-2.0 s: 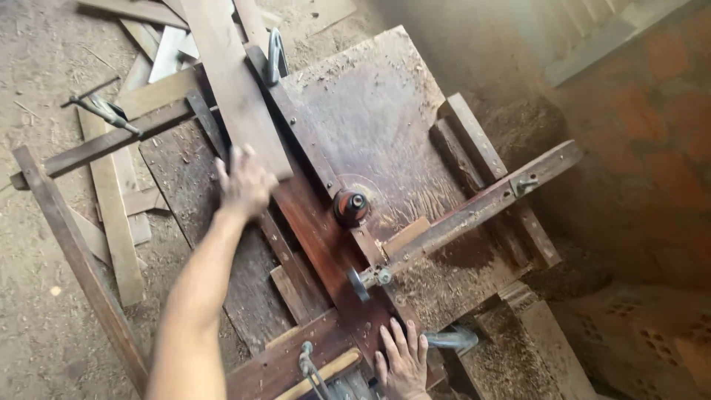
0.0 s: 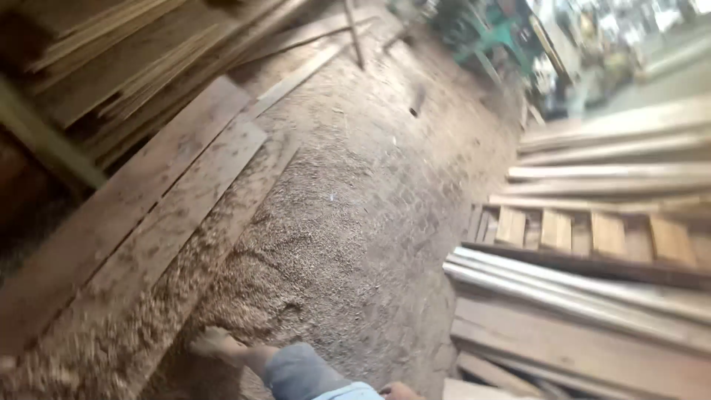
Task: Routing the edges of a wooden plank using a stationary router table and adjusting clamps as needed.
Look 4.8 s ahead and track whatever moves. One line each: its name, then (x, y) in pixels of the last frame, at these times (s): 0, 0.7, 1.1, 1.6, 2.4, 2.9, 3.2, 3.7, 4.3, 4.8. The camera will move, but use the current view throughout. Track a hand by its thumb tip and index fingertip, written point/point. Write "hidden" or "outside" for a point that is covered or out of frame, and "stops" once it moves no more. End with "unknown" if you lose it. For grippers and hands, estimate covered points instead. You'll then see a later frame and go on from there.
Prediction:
long wooden plank with small holes: (156, 244) (163, 279) (195, 308) (187, 339) outside outside outside outside outside outside
left hand: (72, 286)/(38, 272) outside outside outside outside outside outside outside outside outside

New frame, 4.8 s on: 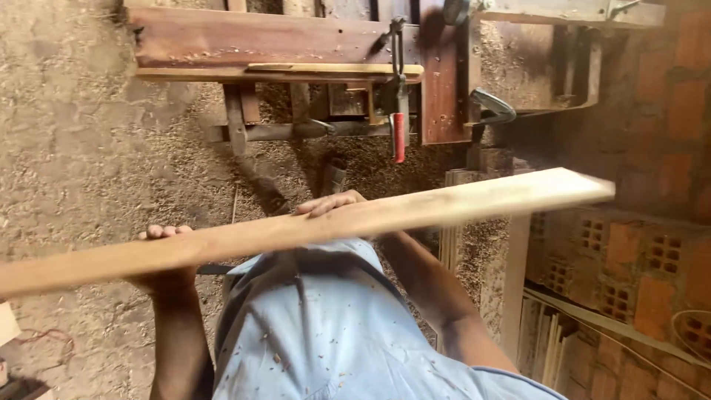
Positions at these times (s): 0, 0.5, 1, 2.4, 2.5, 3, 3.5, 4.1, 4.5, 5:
long wooden plank with small holes: (300, 230) (252, 194) (153, 188) (224, 15) (241, 9) (242, 42) (246, 53) (235, 48) (244, 53) (202, 77)
red-handled toggle clamp: (398, 94) (398, 94) (398, 94) (415, 88) (414, 85) (403, 108) (407, 111) (402, 110) (402, 105) (409, 122)
left hand: (116, 258)/(144, 238) (115, 235)/(126, 211) (143, 156)/(181, 154) (298, 9)/(266, 22) (321, 10)/(287, 20) (348, 38)/(319, 47) (348, 28)/(338, 37) (351, 30)/(344, 40) (343, 43)/(326, 32) (330, 49)/(312, 42)
right hand: (335, 214)/(318, 214) (328, 197)/(312, 208) (327, 202)/(315, 210) (435, 115)/(416, 116) (434, 114)/(417, 113) (420, 142)/(410, 140) (420, 152)/(410, 156) (399, 145)/(397, 150) (408, 146)/(404, 160) (410, 166)/(407, 169)

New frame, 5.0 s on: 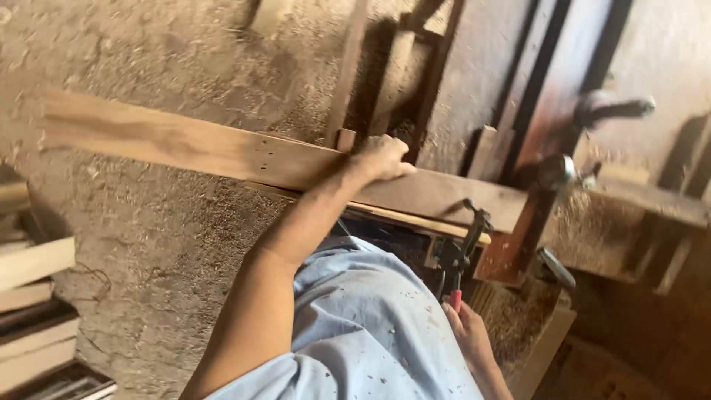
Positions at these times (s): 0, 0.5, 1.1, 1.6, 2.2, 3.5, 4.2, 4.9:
long wooden plank with small holes: (291, 163) (296, 142) (268, 180) (277, 175) (291, 174) (315, 146) (303, 143) (284, 145)
left hand: (411, 172)/(397, 158) (421, 156)/(396, 145) (391, 219)/(386, 215) (387, 201)/(380, 199) (380, 199)/(370, 175) (386, 155)/(368, 155) (397, 152)/(371, 153) (380, 156)/(362, 164)
right hand: (446, 304)/(443, 300) (451, 311)/(458, 296) (441, 295)/(459, 279) (453, 297)/(462, 280) (435, 293)/(442, 292) (452, 312)/(456, 299) (442, 302)/(448, 294) (442, 282)/(453, 283)

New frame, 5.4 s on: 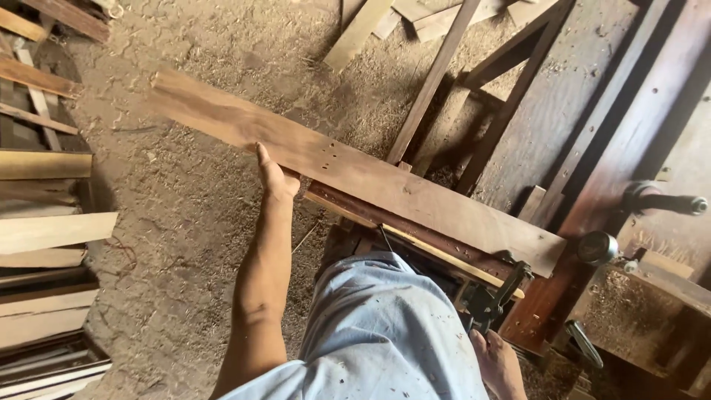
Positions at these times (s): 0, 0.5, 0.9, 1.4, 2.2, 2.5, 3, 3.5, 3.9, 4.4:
long wooden plank with small holes: (355, 174) (349, 173) (369, 180) (370, 179) (378, 198) (406, 213) (423, 225) (450, 209) (480, 150) (503, 128)
reddish wooden sliding sled: (411, 236) (411, 236) (411, 236) (411, 236) (411, 236) (411, 236) (450, 261) (467, 246) (490, 185) (500, 164)
red-handled toggle clamp: (491, 306) (491, 307) (491, 303) (489, 308) (489, 308) (492, 308) (483, 302) (504, 297) (523, 245) (544, 220)
left hand: (253, 145)/(264, 145) (254, 133)/(250, 135) (298, 131)/(279, 137) (365, 141)/(337, 140) (380, 166)/(360, 170) (458, 276)/(468, 236) (464, 285)/(482, 255) (473, 268)/(496, 239) (498, 215)/(520, 189) (511, 196)/(530, 167)
right hand: (472, 331)/(482, 346) (469, 337)/(470, 340) (472, 339)/(471, 350) (472, 344)/(467, 351) (478, 342)/(470, 345) (476, 345)/(470, 349) (463, 335)/(467, 328) (522, 275)/(547, 253) (557, 204)/(584, 188) (575, 182)/(597, 166)

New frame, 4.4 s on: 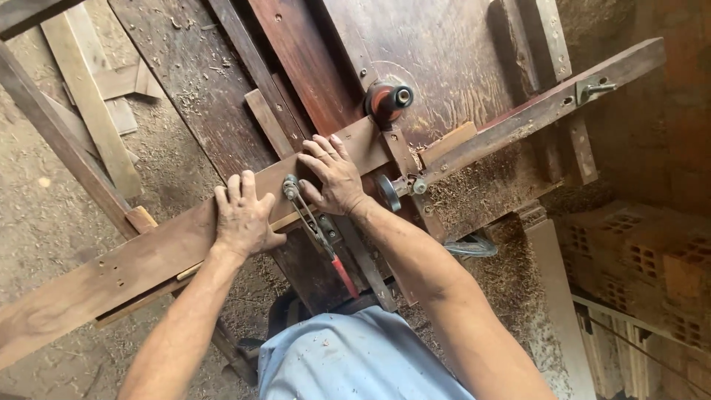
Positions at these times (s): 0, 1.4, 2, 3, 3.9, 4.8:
long wooden plank with small holes: (183, 242) (178, 217) (170, 208) (162, 194) (101, 163) (115, 270)
reddish wooden sliding sled: (228, 253) (219, 237) (212, 229) (207, 216) (162, 186) (244, 226)
red-handled toggle clamp: (320, 236) (312, 221) (306, 215) (299, 205) (281, 160) (327, 246)
left hand: (283, 239)/(265, 206) (275, 223)/(255, 191) (268, 214)/(250, 181) (260, 204)/(244, 168) (235, 165)/(218, 118) (150, 210)/(134, 237)
right hand: (302, 185)/(301, 153) (294, 167)/(295, 139) (289, 158)/(291, 130) (284, 140)/(287, 116) (273, 128)/(281, 113) (336, 288)/(332, 277)

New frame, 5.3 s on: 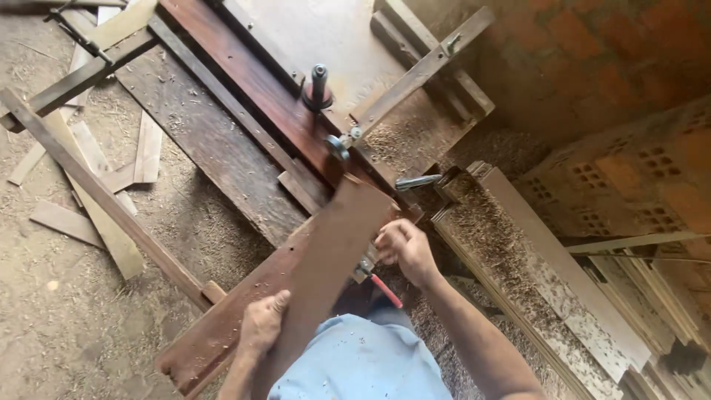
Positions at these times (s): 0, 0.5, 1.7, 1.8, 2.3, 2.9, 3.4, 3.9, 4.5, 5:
long wooden plank with small holes: (306, 294) (431, 303) (441, 262) (439, 259) (412, 239) (402, 235) (387, 214) (371, 193) (350, 169) (355, 175)
left hand: (282, 291)/(279, 310) (440, 320)/(421, 321) (423, 250)/(428, 264) (414, 237)/(416, 247) (321, 144)/(295, 157) (312, 128)/(287, 143) (299, 110)/(276, 121) (283, 89)/(259, 99) (256, 63)/(228, 75) (304, 119)/(273, 138)
right hand: (393, 234)/(385, 236) (497, 253)/(486, 254) (496, 299)/(499, 306) (478, 282)/(487, 298) (477, 287)/(487, 305) (476, 293)/(482, 306) (465, 277)/(477, 297) (447, 259)/(463, 278) (424, 227)/(436, 248) (471, 271)/(494, 274)

